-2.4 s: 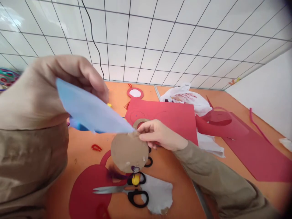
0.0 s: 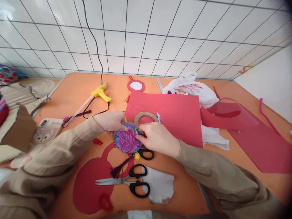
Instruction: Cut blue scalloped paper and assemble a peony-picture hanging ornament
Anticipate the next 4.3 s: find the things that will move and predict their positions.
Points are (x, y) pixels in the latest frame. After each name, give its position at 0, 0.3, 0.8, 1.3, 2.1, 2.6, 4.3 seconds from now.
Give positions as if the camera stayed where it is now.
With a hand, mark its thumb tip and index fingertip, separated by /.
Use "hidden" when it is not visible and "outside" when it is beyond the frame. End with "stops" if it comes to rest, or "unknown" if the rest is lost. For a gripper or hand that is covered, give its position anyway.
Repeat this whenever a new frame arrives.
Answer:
round peony picture: (128, 139) (129, 139) (128, 138) (128, 137) (126, 133) (125, 128) (132, 133)
cardboard disc with yellow loop and purple tassel: (128, 142) (128, 142) (128, 142) (128, 139) (126, 135) (123, 129) (127, 133)
left hand: (128, 131)/(120, 129) (123, 126)/(114, 127) (124, 132)/(115, 129) (125, 127)/(118, 127) (133, 123)/(123, 122) (133, 114)/(126, 117) (139, 113)/(132, 118)
right hand: (137, 134)/(144, 137) (136, 134)/(143, 133) (136, 132)/(144, 132) (138, 130)/(144, 132) (136, 129)/(138, 123) (131, 141)/(124, 135) (138, 124)/(131, 116)

